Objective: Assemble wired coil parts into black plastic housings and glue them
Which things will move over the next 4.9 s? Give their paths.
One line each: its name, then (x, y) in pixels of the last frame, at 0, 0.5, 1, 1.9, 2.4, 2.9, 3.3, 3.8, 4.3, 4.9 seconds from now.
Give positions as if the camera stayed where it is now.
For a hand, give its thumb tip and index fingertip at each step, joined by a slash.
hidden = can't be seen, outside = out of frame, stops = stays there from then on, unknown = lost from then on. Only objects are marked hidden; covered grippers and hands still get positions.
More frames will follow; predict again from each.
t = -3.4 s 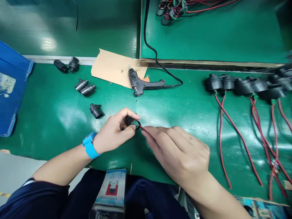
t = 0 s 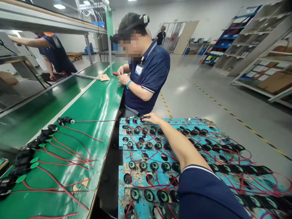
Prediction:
right hand: (142, 118)/(142, 116) (142, 120)/(143, 118) (134, 112)/(135, 112) outside unknown

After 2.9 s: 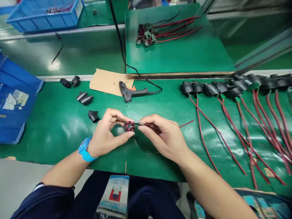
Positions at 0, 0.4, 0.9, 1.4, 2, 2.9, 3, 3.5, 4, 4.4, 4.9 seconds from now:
coil with green circuit board and red wire: (130, 127) (135, 127) (143, 133) (139, 137) (135, 140) (135, 139) (135, 140) (141, 132) (146, 124) (139, 129) (133, 130)
black plastic housing: (94, 116) (94, 116) (94, 116) (94, 116) (94, 116) (94, 116) (94, 116) (105, 120) (118, 125) (131, 130) (129, 130)
left hand: (133, 133)/(123, 119) (133, 127)/(130, 124) (139, 143)/(135, 131) (130, 131)/(133, 128) (127, 129)/(128, 134) (130, 132)/(131, 132) (131, 133)/(131, 133) (115, 119)/(117, 116) (120, 129)/(122, 119) (134, 137)/(135, 126) (136, 138)/(132, 127)
right hand: (140, 127)/(137, 126) (134, 136)/(131, 121) (136, 138)/(136, 127) (144, 131)/(136, 129) (142, 133)/(132, 132) (140, 133)/(132, 131) (140, 133)/(132, 131) (139, 133)/(135, 125) (140, 130)/(139, 119) (135, 137)/(134, 127) (139, 128)/(137, 127)

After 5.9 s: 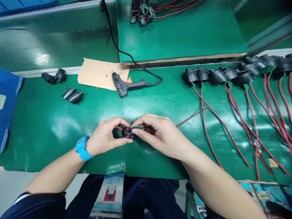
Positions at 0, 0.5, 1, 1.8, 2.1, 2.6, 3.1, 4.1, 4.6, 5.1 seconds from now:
coil with green circuit board and red wire: (130, 133) (130, 132) (133, 132) (124, 124) (123, 124) (124, 132) (110, 114) (111, 117) (111, 117) (109, 118)
black plastic housing: (126, 132) (128, 132) (129, 132) (120, 126) (116, 128) (114, 135) (103, 118) (105, 122) (105, 122) (102, 123)
black hot glue gun: (125, 86) (125, 86) (125, 86) (125, 86) (125, 86) (125, 86) (122, 85) (154, 117) (157, 117) (140, 102)
left hand: (134, 141)/(131, 129) (133, 141)/(131, 127) (134, 138)/(134, 127) (126, 130)/(127, 116) (126, 128)/(124, 118) (128, 136)/(125, 127) (111, 117)/(108, 111) (113, 119)/(109, 112) (112, 120)/(109, 112) (111, 121)/(107, 114)
right hand: (135, 130)/(135, 131) (138, 132)/(132, 123) (135, 134)/(130, 122) (136, 126)/(138, 128) (130, 128)/(131, 131) (130, 135)/(134, 132) (137, 89)/(128, 80) (146, 108)/(142, 98) (151, 109)/(143, 102) (139, 102)/(140, 88)

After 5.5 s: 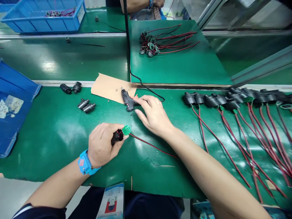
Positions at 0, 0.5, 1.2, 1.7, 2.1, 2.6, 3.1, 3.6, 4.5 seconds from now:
coil with green circuit board and red wire: (124, 132) (133, 132) (135, 139) (134, 136) (132, 136) (129, 136) (129, 139) (129, 137) (132, 137)
black plastic housing: (117, 136) (127, 136) (131, 143) (131, 136) (130, 136) (128, 135) (128, 138) (128, 138) (131, 136)
left hand: (126, 135)/(123, 127) (129, 141)/(133, 127) (138, 148)/(133, 129) (134, 142)/(135, 130) (134, 145)/(137, 130) (132, 138)/(133, 132) (132, 142)/(134, 128) (135, 141)/(132, 134) (136, 142)/(132, 133)
right hand: (137, 111)/(133, 101) (142, 134)/(139, 133) (144, 140)/(139, 135) (147, 143)/(140, 138) (143, 147)/(137, 139) (141, 142)/(142, 138) (138, 144)/(138, 141) (138, 143)/(135, 138) (145, 147)/(145, 135)

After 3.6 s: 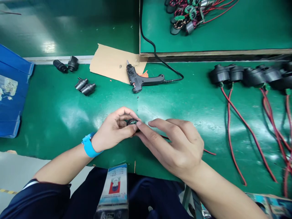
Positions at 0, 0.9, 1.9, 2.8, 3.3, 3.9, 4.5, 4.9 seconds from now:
coil with green circuit board and red wire: (133, 123) (137, 123) (201, 178) hidden outside hidden hidden hidden
black plastic housing: (132, 123) (135, 122) (200, 181) hidden outside hidden hidden hidden
left hand: (140, 127)/(136, 119) (141, 129)/(137, 117) (224, 168)/(197, 153) (276, 196)/(280, 174) unknown
right hand: (144, 130)/(140, 124) (152, 134)/(154, 120) (215, 206)/(215, 168) unknown

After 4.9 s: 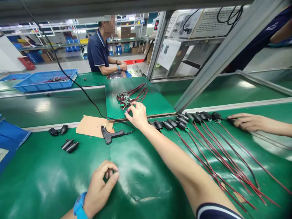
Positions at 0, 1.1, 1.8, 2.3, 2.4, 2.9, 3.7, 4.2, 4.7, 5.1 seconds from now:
coil with green circuit board and red wire: (128, 109) (115, 167) (113, 175) (114, 176) (114, 176) (115, 170) (114, 172) (114, 170) (114, 172) (116, 173)
black plastic housing: (73, 147) (73, 147) (73, 147) (73, 147) (73, 147) (72, 147) (110, 173) (111, 173) (111, 175) (109, 177)
left hand: (117, 171)/(117, 172) (113, 174)/(113, 165) (112, 189)/(108, 161) (109, 182)/(112, 182) (109, 181)/(111, 182) (73, 150)/(67, 146) (113, 180)/(114, 164) (116, 181)/(113, 156) (116, 182)/(112, 159) (115, 180)/(113, 169)
right hand: (126, 114)/(127, 113) (121, 166)/(123, 164) (112, 180)/(113, 170) (112, 183)/(112, 172) (112, 182)/(111, 173) (115, 174)/(114, 166) (114, 177)/(113, 167) (117, 175)/(113, 164) (120, 172)/(114, 163) (115, 179)/(112, 165)

